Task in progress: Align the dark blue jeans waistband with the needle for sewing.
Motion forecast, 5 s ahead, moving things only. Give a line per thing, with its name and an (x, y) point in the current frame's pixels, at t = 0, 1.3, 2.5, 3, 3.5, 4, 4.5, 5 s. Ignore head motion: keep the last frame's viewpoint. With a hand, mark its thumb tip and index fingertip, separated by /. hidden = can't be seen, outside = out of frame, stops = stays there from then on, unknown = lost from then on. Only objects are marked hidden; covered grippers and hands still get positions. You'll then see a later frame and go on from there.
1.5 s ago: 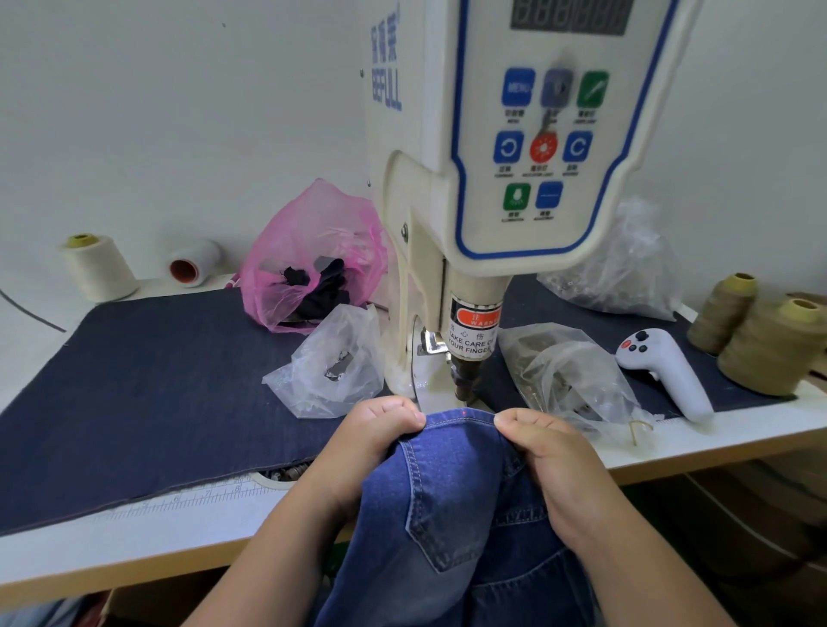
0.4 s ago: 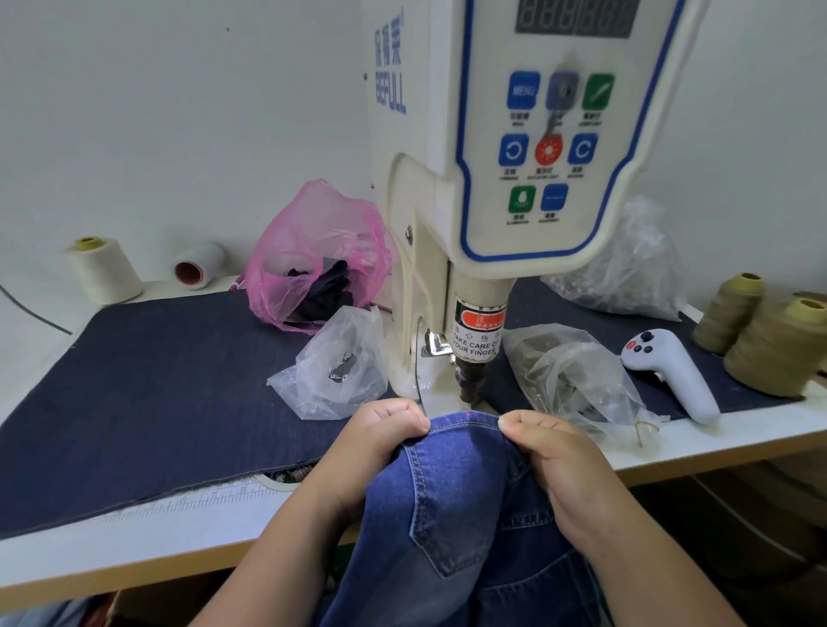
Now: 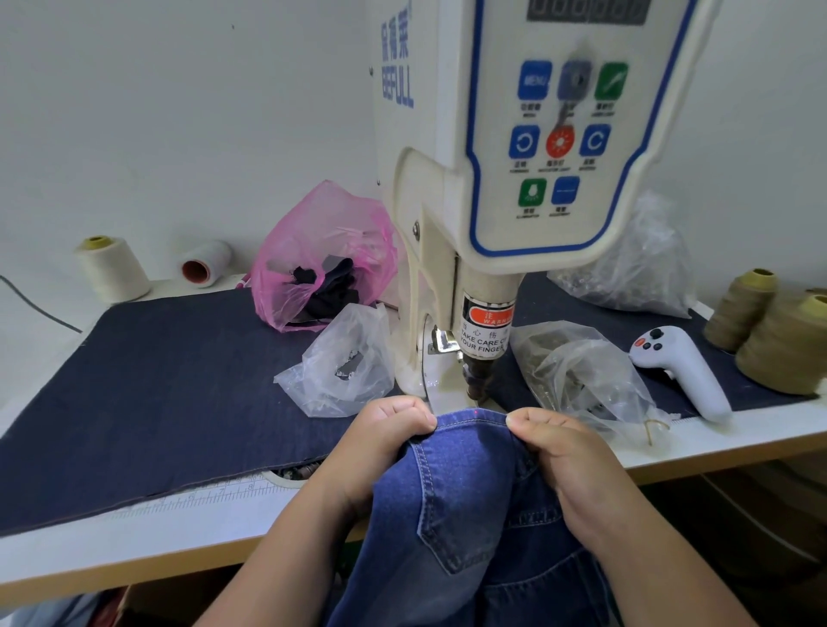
dark blue jeans: (472, 524) (471, 525) (382, 532) (214, 475) (161, 414) (181, 418) stops
left hand: (437, 429)/(429, 440) (434, 430)/(425, 437) (413, 439)/(376, 454) unknown
right hand: (503, 425)/(504, 449) (503, 423)/(500, 443) (368, 599)/(399, 465) (212, 337)/(230, 307) (303, 504)/(290, 453) (576, 410)/(566, 402) (587, 403)/(573, 404) (587, 399)/(571, 401)

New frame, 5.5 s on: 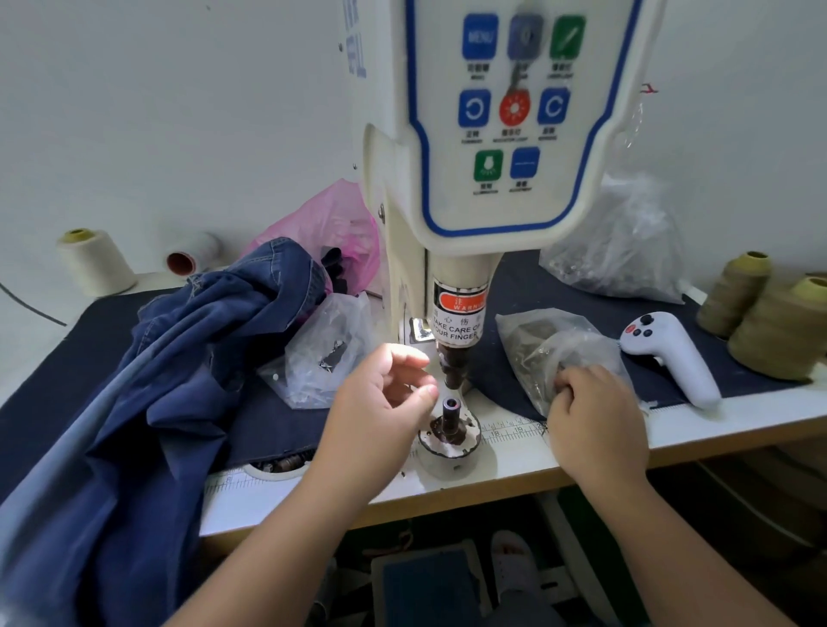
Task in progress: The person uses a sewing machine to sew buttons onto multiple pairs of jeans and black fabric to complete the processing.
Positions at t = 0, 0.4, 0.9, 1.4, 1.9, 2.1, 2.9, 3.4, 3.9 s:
small metal rivet back: (429, 385) (452, 399) (454, 404) (454, 404) (454, 404) (454, 404) (454, 404) hidden hidden
left hand: (432, 385)/(431, 367) (447, 393)/(445, 362) (423, 384)/(429, 358) (330, 375)/(335, 368) stops
right hand: (572, 386)/(558, 386) (574, 388)/(560, 386) (574, 388)/(561, 389) (560, 370)/(564, 382) (571, 373)/(557, 381) (577, 372)/(558, 374) (452, 390)/(458, 378) (448, 398)/(455, 381) (461, 406)/(467, 392)

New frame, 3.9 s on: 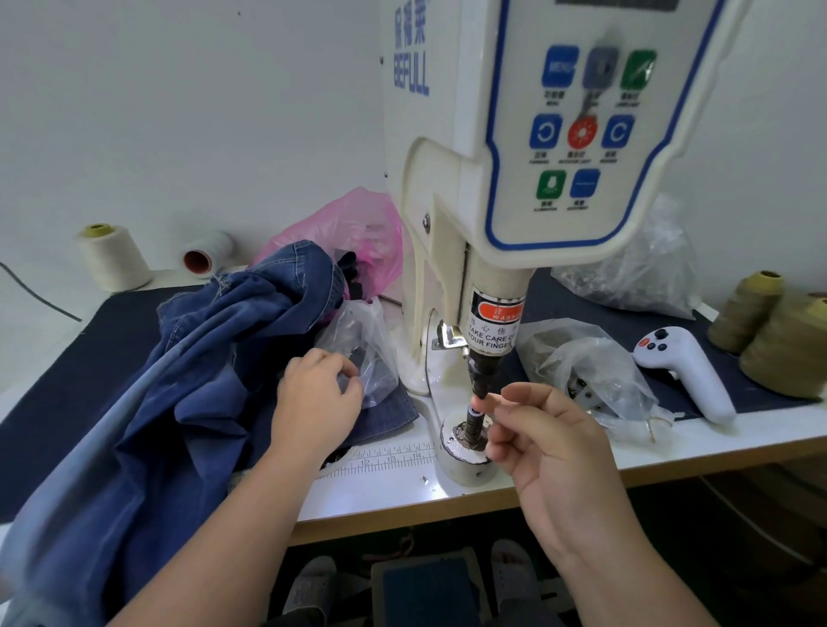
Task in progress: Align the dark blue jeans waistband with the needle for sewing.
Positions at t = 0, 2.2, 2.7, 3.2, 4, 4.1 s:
dark blue jeans: (181, 407) hidden (505, 474) (506, 502) (524, 530) (530, 529)

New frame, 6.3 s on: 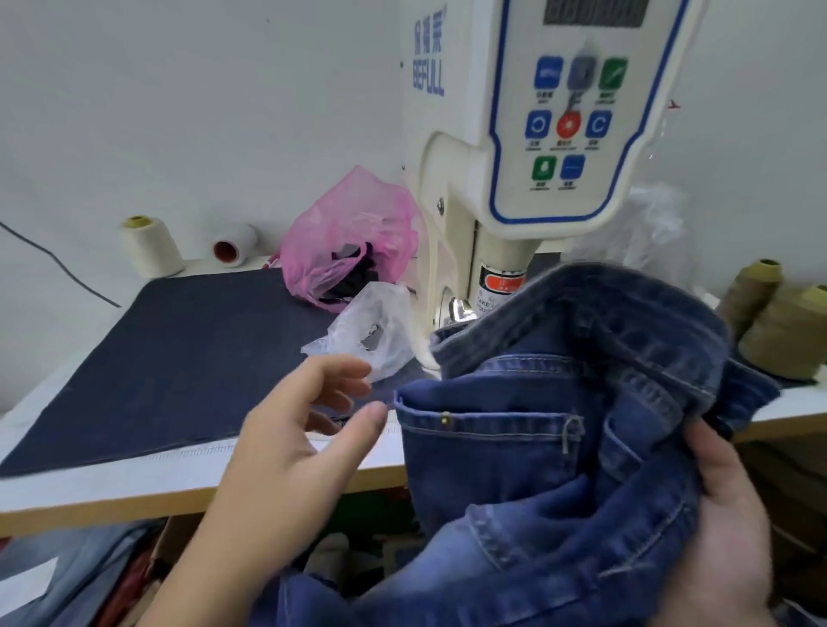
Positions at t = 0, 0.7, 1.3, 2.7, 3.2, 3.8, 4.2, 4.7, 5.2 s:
dark blue jeans: (549, 472) (526, 468) (549, 504) (521, 523) (479, 500) (493, 463) (488, 461) (489, 456) (494, 461)
left hand: (386, 411)/(381, 370) (427, 398)/(446, 395) (544, 483)/(510, 501) (509, 489)/(528, 453) (488, 410)/(495, 425) (457, 388)/(466, 391) (463, 375)/(468, 396) (456, 354)/(447, 364) (465, 364)/(441, 375)
right hand: (641, 385)/(589, 383) (630, 418)/(674, 393) (556, 475)/(558, 368) (532, 530)/(455, 465) (497, 515)/(455, 477) (526, 407)/(523, 392) (504, 419)/(513, 395) (510, 380)/(513, 362) (526, 379)/(523, 368)

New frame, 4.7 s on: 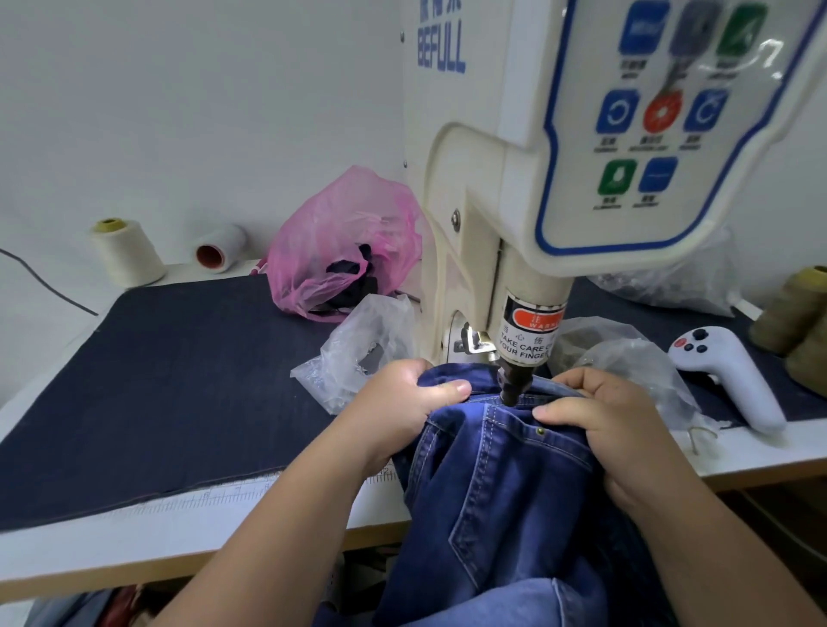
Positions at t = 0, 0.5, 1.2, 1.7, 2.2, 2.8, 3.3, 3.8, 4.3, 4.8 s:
dark blue jeans: (510, 511) (515, 514) (511, 526) (513, 529) (508, 530) stops
left hand: (468, 386)/(458, 396) (477, 394)/(450, 407) stops
right hand: (532, 416)/(537, 396) (551, 415)/(547, 401) (553, 414)/(556, 400) (555, 415)/(560, 403) stops

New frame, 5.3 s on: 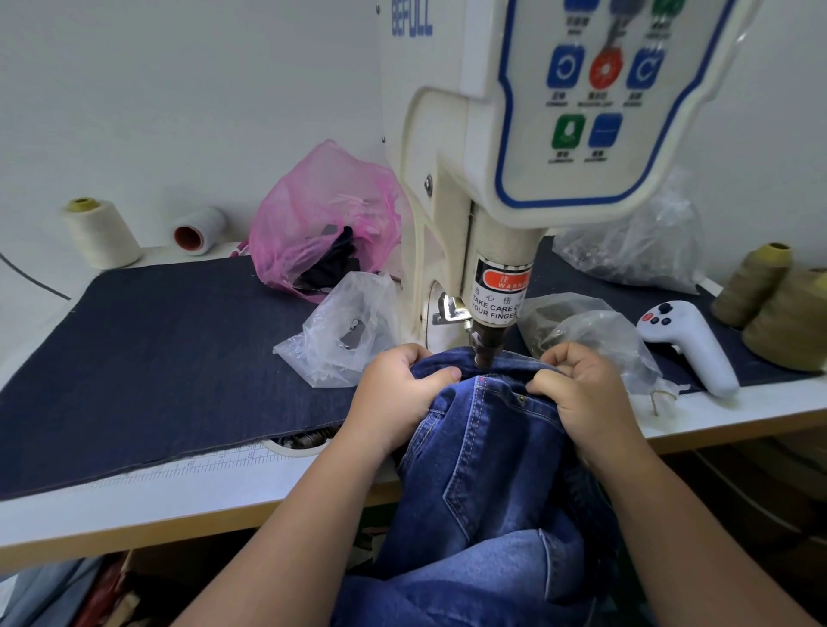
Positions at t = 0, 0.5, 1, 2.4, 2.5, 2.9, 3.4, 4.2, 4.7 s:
dark blue jeans: (483, 494) (484, 494) (483, 493) (482, 493) (482, 495) (482, 493) (481, 491) (445, 533) (324, 504)
small brass rivet cap: hidden hidden hidden hidden hidden (480, 382) (478, 383) (408, 543) (199, 416)
left hand: (454, 370)/(440, 378) (454, 367)/(441, 376) (454, 369)/(440, 377) (453, 368)/(437, 378) (451, 368)/(437, 377) (451, 368)/(439, 377) (450, 368)/(438, 378) (384, 490)/(388, 421) unknown
right hand: (528, 384)/(532, 377) (528, 385)/(532, 376) (526, 384)/(531, 375) (526, 384)/(532, 376) (526, 385)/(530, 375) (526, 385)/(530, 375) (527, 386)/(531, 378) (491, 474)/(520, 456) (313, 345)/(318, 305)

